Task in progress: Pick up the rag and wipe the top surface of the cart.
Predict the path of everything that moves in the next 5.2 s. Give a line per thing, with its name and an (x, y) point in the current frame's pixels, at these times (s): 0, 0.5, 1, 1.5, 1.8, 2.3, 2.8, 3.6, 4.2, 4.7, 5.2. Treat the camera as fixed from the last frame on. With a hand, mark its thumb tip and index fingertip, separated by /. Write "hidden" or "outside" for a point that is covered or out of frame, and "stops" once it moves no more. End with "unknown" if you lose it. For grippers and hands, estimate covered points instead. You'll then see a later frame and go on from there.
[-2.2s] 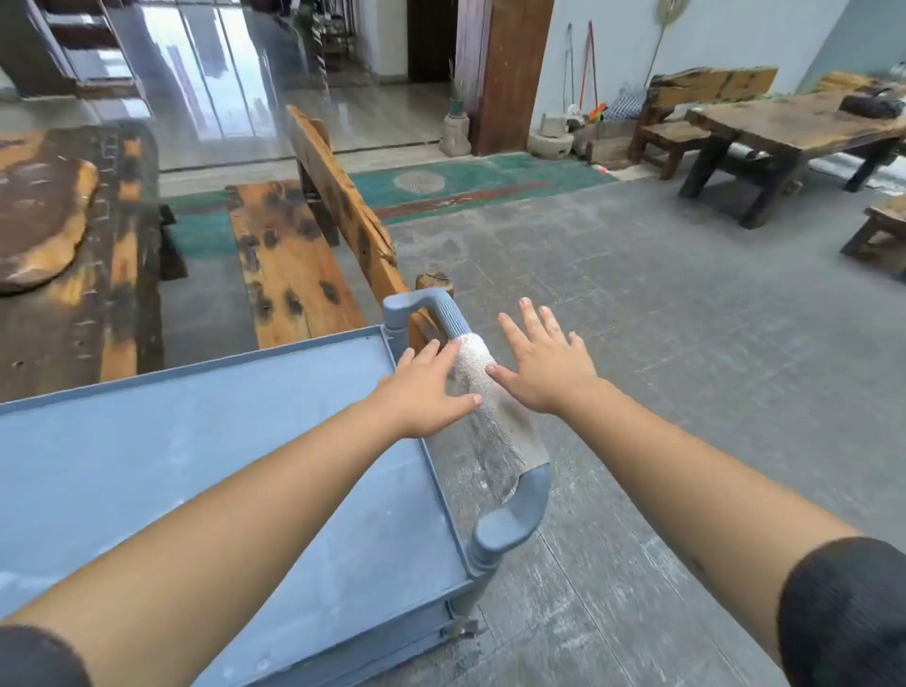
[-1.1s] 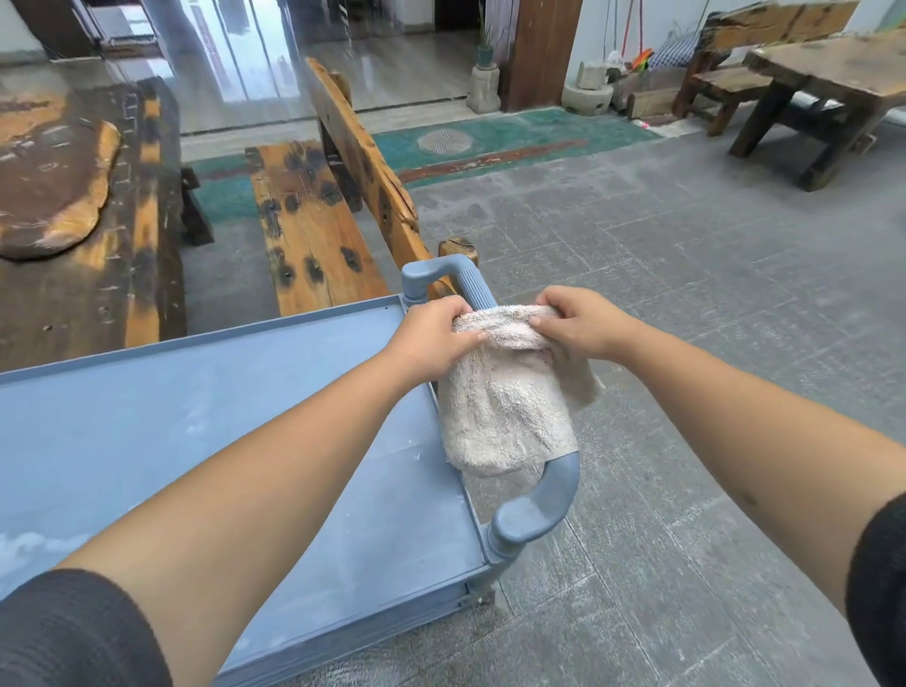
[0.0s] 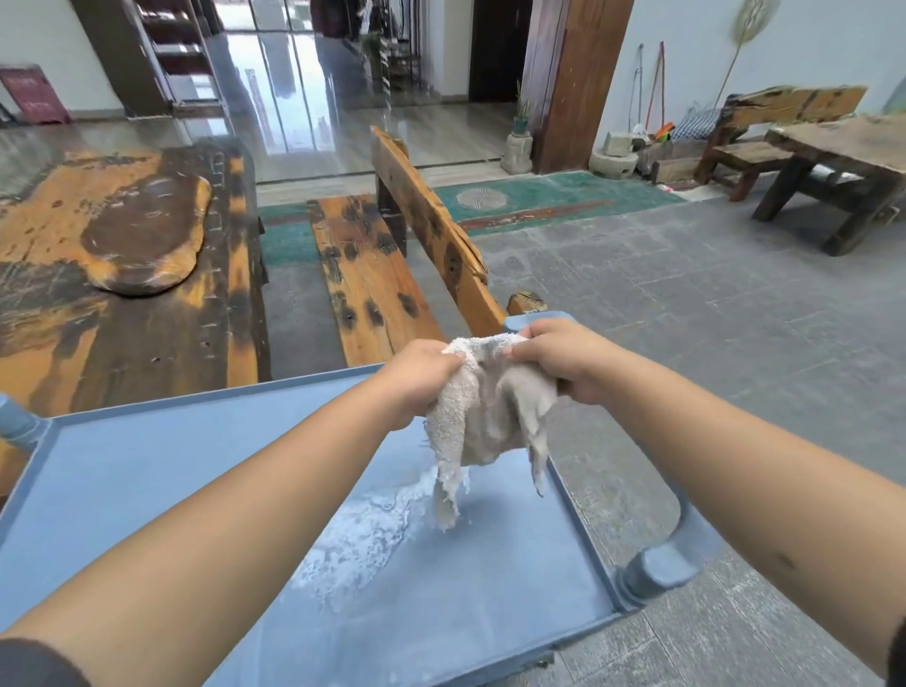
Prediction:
white rag: (488, 411) (441, 372) (471, 364) (472, 406) (472, 410) (497, 479) (519, 527) (520, 532) (426, 594) (428, 579) (437, 498)
left hand: (463, 356)/(460, 372) (435, 351)/(458, 348) (463, 394)/(484, 373) (430, 404)/(425, 385) (425, 404)/(424, 382) (424, 406)/(422, 384) (428, 518)/(417, 480) (313, 686)/(301, 620) (312, 685)/(302, 616) (320, 637)/(301, 578) (321, 634)/(302, 593)
right hand: (502, 356)/(514, 352) (477, 347)/(464, 293) (500, 379)/(493, 371) (445, 404)/(455, 375) (449, 404)/(454, 379) (484, 474)/(482, 446) (503, 518)/(501, 483) (489, 528)/(498, 490) (391, 570)/(446, 547) (366, 599)/(441, 528) (382, 506)/(450, 462)

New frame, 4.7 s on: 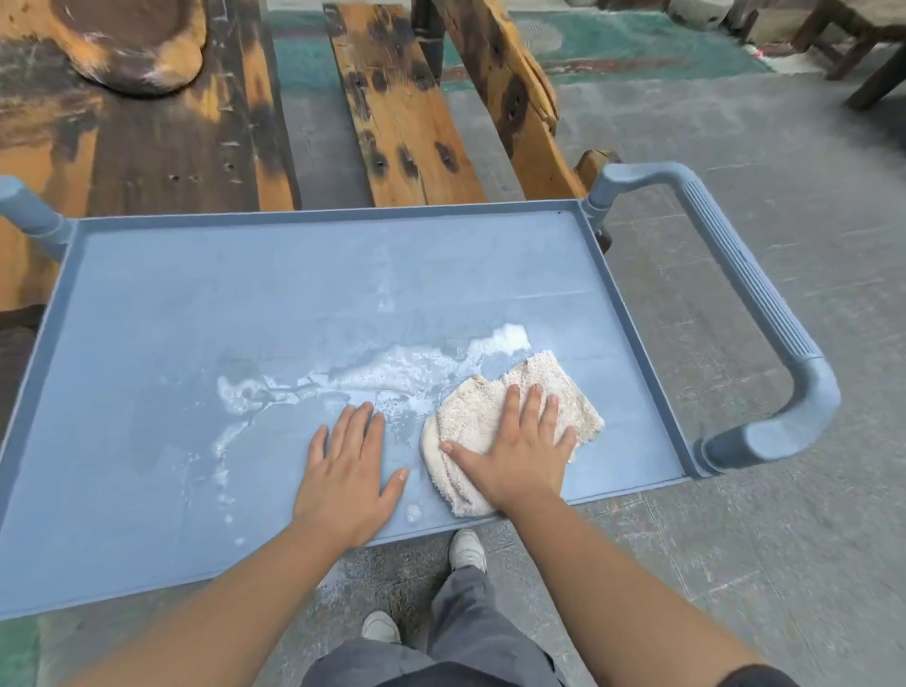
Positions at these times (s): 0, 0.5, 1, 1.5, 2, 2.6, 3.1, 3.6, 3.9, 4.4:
white rag: (503, 428) (511, 352) (502, 300) (479, 268) (446, 282) (411, 356) (412, 349) (402, 449) (408, 463) (429, 470)
left hand: (401, 465)/(375, 413) (401, 463)/(374, 427) (406, 458)/(379, 420) (403, 479)/(376, 422) (404, 474)/(378, 422) (400, 466)/(373, 411) (331, 490)/(315, 445) (323, 489)/(304, 440) stops
right hand: (446, 438)/(517, 384) (458, 355)/(524, 321) (456, 301)/(508, 269) (452, 264)/(465, 233) (404, 264)/(406, 236) (381, 388)/(346, 370) (353, 353)/(371, 314) (338, 476)/(342, 416) (332, 496)/(370, 421) (383, 516)/(398, 451)

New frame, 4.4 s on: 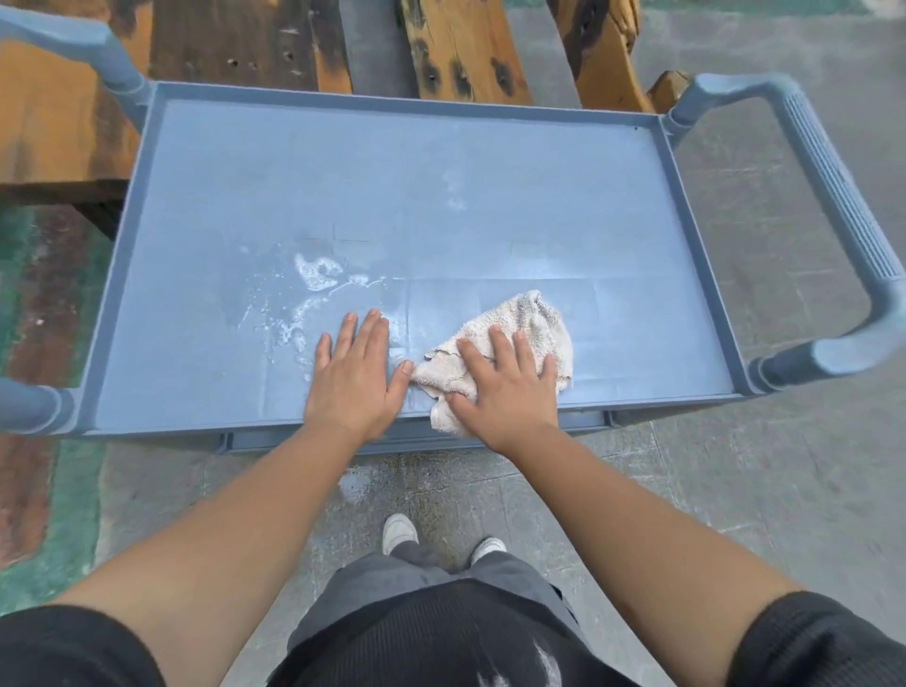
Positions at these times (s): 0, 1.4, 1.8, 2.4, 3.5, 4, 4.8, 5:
white rag: (495, 357) (597, 356) (586, 352) (513, 343) (234, 365) (529, 280) (200, 265) (144, 292)
left hand: (405, 360)/(380, 321) (409, 364)/(386, 324) (281, 383)/(257, 336) (251, 386)/(236, 333) (218, 378)/(194, 314) (221, 354)/(207, 313) (110, 283)/(81, 261) (67, 266)/(73, 273)
right hand: (451, 392)/(465, 338) (620, 367)/(626, 318) (570, 389)/(577, 340) (482, 361)/(515, 323) (248, 399)/(240, 374) (487, 294)/(530, 270) (193, 290)/(192, 245) (137, 327)/(120, 294)

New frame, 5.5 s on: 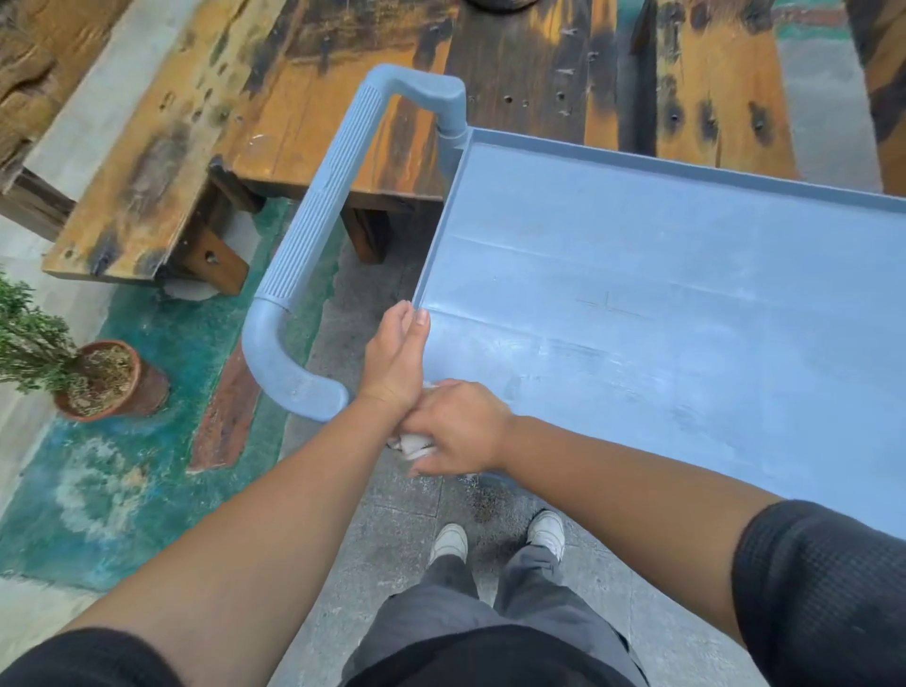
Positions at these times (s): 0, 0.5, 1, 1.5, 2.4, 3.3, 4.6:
white rag: (416, 442) (543, 436) (496, 392) (456, 487) (817, 315) (697, 191) (712, 235)
left hand: (423, 314)/(419, 308) (429, 321)/(408, 303) (430, 320)/(409, 304) (439, 333)/(406, 306) (581, 385)/(578, 330) (581, 379)/(579, 323) (459, 436)/(437, 392)
right hand: (417, 466)/(399, 437) (555, 463)/(541, 412) (492, 425)/(501, 365) (480, 508)/(455, 457) (815, 271)/(878, 253) (647, 210)/(698, 178) (703, 246)/(721, 219)

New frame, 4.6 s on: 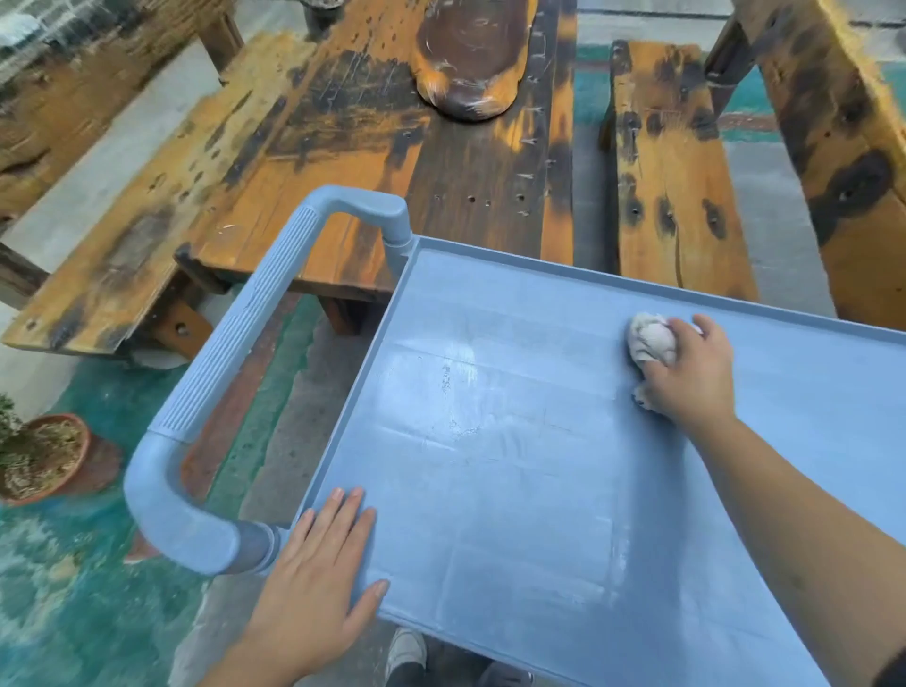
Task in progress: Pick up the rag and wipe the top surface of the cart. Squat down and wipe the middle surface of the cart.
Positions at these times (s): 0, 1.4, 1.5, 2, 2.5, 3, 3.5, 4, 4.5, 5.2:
white rag: (654, 351) outside outside outside outside (445, 650) (434, 551) (434, 562) (434, 522) (439, 433)
left hand: (383, 577)/(368, 516) (349, 679)/(370, 600) outside/(361, 593) outside outside (419, 605)/(414, 600) (407, 516)/(408, 492) (418, 556)/(405, 514) (430, 566)/(408, 513) (446, 527)/(437, 484)
right hand: (645, 363)/(662, 334) outside/(374, 651) outside/(390, 686) outside outside (479, 643)/(499, 619) (461, 541)/(472, 518) (414, 578)/(399, 544) (421, 530)/(403, 501) (424, 438)/(419, 404)

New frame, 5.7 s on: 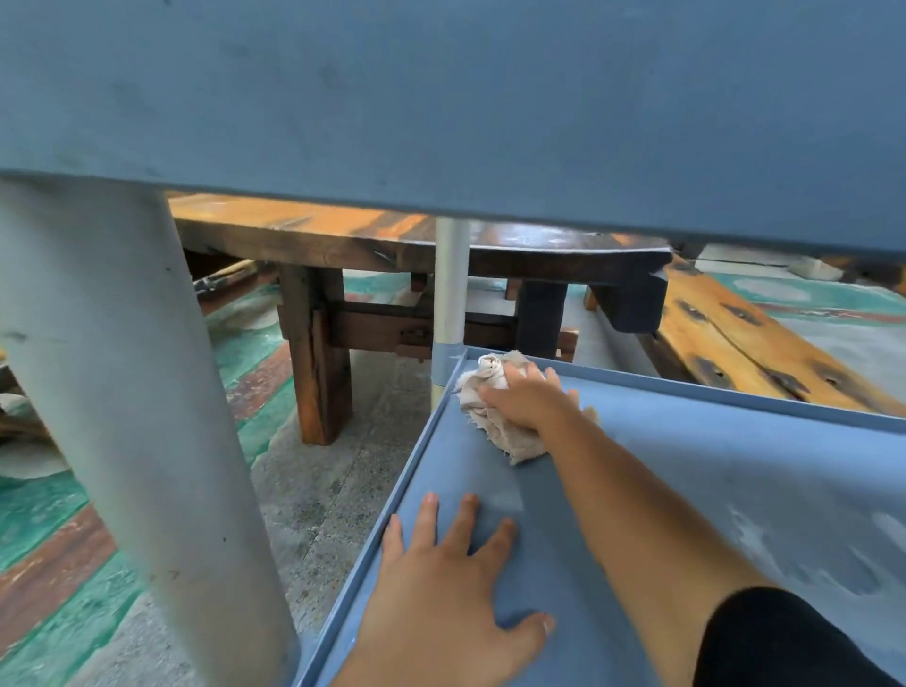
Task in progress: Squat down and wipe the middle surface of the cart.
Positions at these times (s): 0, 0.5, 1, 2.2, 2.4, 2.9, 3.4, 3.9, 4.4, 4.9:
white rag: (510, 405) (525, 405) (599, 427) (597, 444) (606, 467) (630, 572) outside outside outside (852, 529)
left hand: (546, 616)/(515, 496) (548, 615)/(514, 499) (559, 621)/(523, 507) (561, 620)/(527, 515) (562, 616)/(528, 513) (559, 598)/(527, 517) (560, 608)/(522, 527) (570, 640)/(522, 535) (573, 647)/(521, 538) (580, 656)/(530, 539)
right hand: (480, 384)/(501, 365) (493, 404)/(495, 376) (579, 415)/(586, 367) (555, 433)/(586, 406) (554, 456)/(588, 422) (564, 564)/(600, 493) outside/(610, 601) outside outside (905, 511)/(893, 539)

